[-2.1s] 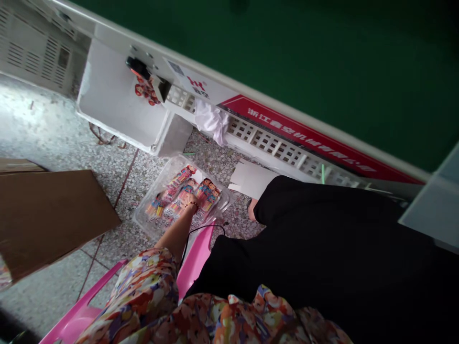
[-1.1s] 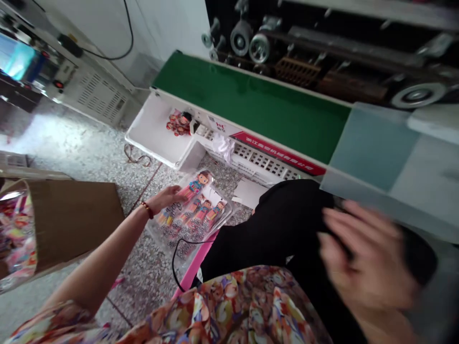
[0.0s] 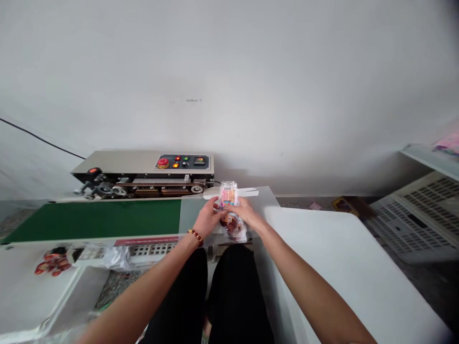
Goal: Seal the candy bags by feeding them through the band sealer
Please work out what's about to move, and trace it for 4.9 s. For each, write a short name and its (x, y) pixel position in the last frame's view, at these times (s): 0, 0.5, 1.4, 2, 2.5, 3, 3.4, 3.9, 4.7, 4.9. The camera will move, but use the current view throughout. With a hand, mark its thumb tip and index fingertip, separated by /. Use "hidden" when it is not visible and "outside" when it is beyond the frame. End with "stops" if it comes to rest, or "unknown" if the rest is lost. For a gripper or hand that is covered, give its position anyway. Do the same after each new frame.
stack of candy bags with brown-haired cartoon figure: (230, 210) (232, 213) (231, 214) (236, 219) (239, 217) (240, 214) (245, 210) (248, 209) (247, 209) (241, 212)
candy bag with brown-haired cartoon figure: hidden hidden (200, 209) (134, 211) (134, 211) hidden hidden hidden hidden hidden
candy bag with brown-haired cartoon figure: hidden hidden hidden (213, 198) (211, 198) (208, 198) (204, 198) (189, 202) (108, 198) (108, 198)
candy bag with brown-haired cartoon figure: hidden hidden hidden hidden hidden hidden (222, 209) (217, 209) (213, 211) (210, 210)
left hand: (226, 210)/(220, 197) (226, 211)/(231, 198) (200, 209)/(205, 200) (218, 212)/(220, 201) (214, 212)/(218, 201) (209, 213)/(213, 203) (208, 212)/(211, 201) (186, 211)/(192, 201) (209, 215)/(215, 203) (207, 214)/(213, 203)
right hand: (223, 207)/(225, 202) (234, 202)/(233, 193) (221, 207)/(217, 197) (224, 205)/(220, 198) (225, 204)/(221, 199) (220, 204)/(216, 198) (224, 206)/(219, 200) (216, 208)/(212, 202) (218, 198)/(211, 198) (226, 202)/(219, 201)

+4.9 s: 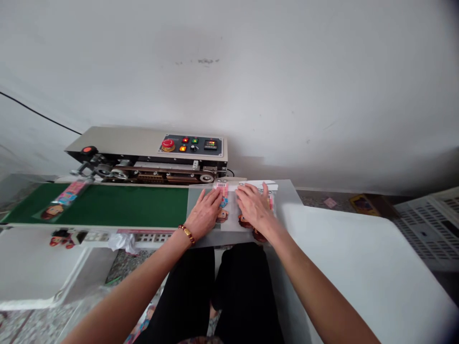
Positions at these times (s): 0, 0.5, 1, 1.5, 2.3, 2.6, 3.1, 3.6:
candy bag with brown-haired cartoon figure: (222, 204) (168, 201) (106, 199) (106, 199) hidden hidden hidden hidden
candy bag with brown-haired cartoon figure: (245, 208) (229, 205) (213, 204) (156, 201) (156, 201) hidden hidden hidden
candy bag with brown-haired cartoon figure: hidden hidden hidden (229, 209) (213, 204) (180, 199) (118, 199) (118, 199)
candy bag with brown-haired cartoon figure: hidden hidden hidden hidden (243, 212) (227, 208) (209, 203) (156, 198)
left hand: (217, 208)/(224, 196) (194, 204)/(199, 196) (210, 207)/(215, 196) (204, 206)/(210, 198) (209, 205)/(213, 193) (203, 203)/(208, 194) (207, 205)/(213, 194) (185, 202)/(189, 194)
right hand: (241, 196)/(232, 193) (230, 201)/(223, 194) (252, 207)/(246, 200) (240, 201)/(233, 193) (249, 208)/(244, 198) (233, 200)/(227, 194) (241, 205)/(236, 198) (234, 202)/(230, 194)

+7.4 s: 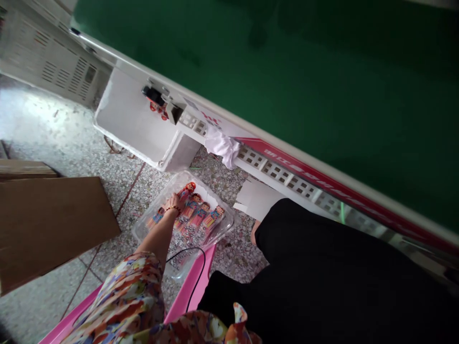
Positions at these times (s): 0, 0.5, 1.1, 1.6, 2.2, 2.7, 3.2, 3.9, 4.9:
stack of candy bags with red-haired mermaid: (182, 197) (174, 205) (157, 289) hidden hidden hidden hidden hidden hidden
left hand: (186, 198)/(180, 198) (182, 206)/(176, 208) (160, 324)/(181, 271) unknown

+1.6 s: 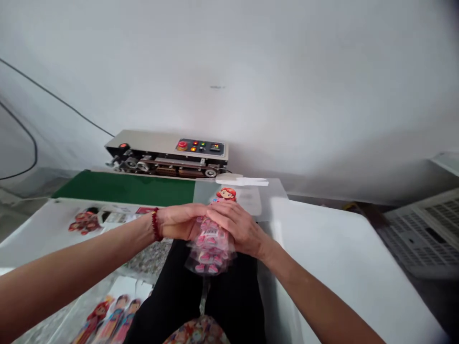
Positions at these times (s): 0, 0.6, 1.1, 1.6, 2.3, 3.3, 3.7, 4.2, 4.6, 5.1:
stack of candy bags with red-haired mermaid: (215, 232) (258, 190) (248, 195) (249, 196) (247, 192) (248, 192) (254, 191) stops
candy bag with red-haired mermaid: hidden hidden hidden (231, 194) (221, 191) (136, 180) (136, 180) hidden hidden hidden
candy bag with red-haired mermaid: hidden hidden hidden hidden (234, 191) (213, 191) (176, 186) (176, 186) (176, 186) hidden
candy bag with red-haired mermaid: hidden hidden hidden hidden hidden hidden (227, 189) (215, 191) (195, 191) (146, 183)
candy bag with red-haired mermaid: hidden hidden hidden hidden hidden hidden hidden hidden (240, 168) (223, 171)
left hand: (219, 212)/(220, 216) (257, 180)/(247, 176) (243, 182)/(236, 184) (227, 182)/(226, 177) (221, 192)/(226, 185) (212, 192)/(215, 186) (224, 195)/(228, 187) (215, 197)/(220, 187) (194, 193)/(198, 186) (224, 198)/(228, 186)
right hand: (219, 231)/(207, 214) (248, 187)/(251, 181) (238, 187)/(248, 184) (246, 189)/(248, 177) (234, 190)/(228, 184) (237, 191)/(234, 188) (234, 188)/(228, 182) (230, 187)/(227, 185) (243, 191)/(238, 185) (245, 187)/(240, 183)

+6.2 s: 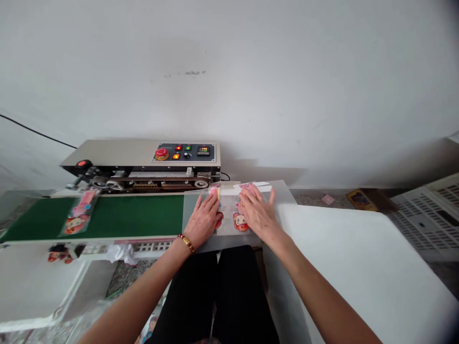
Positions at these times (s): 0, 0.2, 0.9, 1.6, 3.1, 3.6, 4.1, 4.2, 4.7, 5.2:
stack of candy bags with red-haired mermaid: (257, 207) (257, 208) (256, 205) (260, 210) (260, 213) (262, 211) (257, 210) (256, 211) (232, 213) hidden
candy bag with red-haired mermaid: (214, 208) (215, 209) (149, 211) (149, 211) hidden hidden hidden hidden hidden hidden
candy bag with red-haired mermaid: (242, 210) (241, 211) (217, 208) (140, 211) hidden hidden hidden hidden hidden hidden
candy bag with red-haired mermaid: hidden hidden hidden (226, 212) (156, 210) (156, 210) (156, 210) hidden hidden hidden
candy bag with red-haired mermaid: hidden hidden hidden hidden (229, 208) (225, 209) (214, 208) (205, 207) (143, 211) (143, 211)
left hand: (219, 214)/(224, 205) (217, 214)/(221, 205) (218, 213)/(223, 201) (206, 212)/(212, 204) (196, 211)/(200, 202) (227, 215)/(233, 205) (219, 214)/(221, 203) (209, 214)/(212, 203) (212, 215)/(217, 204) (214, 211)/(217, 202)
right hand: (241, 203)/(236, 196) (245, 209)/(240, 200) (231, 203)/(225, 195) (232, 209)/(227, 199) (223, 209)/(219, 203) (228, 190)/(221, 193) (246, 193)/(238, 189) (256, 201)/(247, 197) (226, 202)/(220, 196) (235, 209)/(228, 202)

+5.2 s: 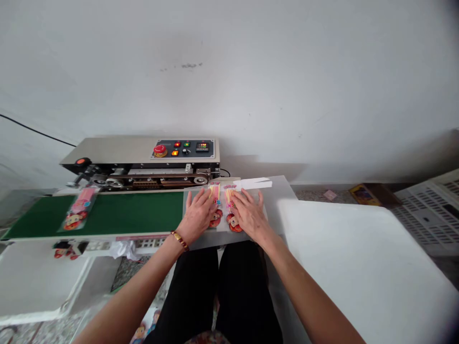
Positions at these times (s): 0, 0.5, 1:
candy bag with red-haired mermaid: (214, 206) (178, 207) (114, 209)
left hand: (213, 208)/(216, 198) (184, 204)/(188, 196) (227, 212)/(231, 196)
right hand: (235, 206)/(228, 198) (225, 201)/(219, 193) (241, 205)/(231, 196)

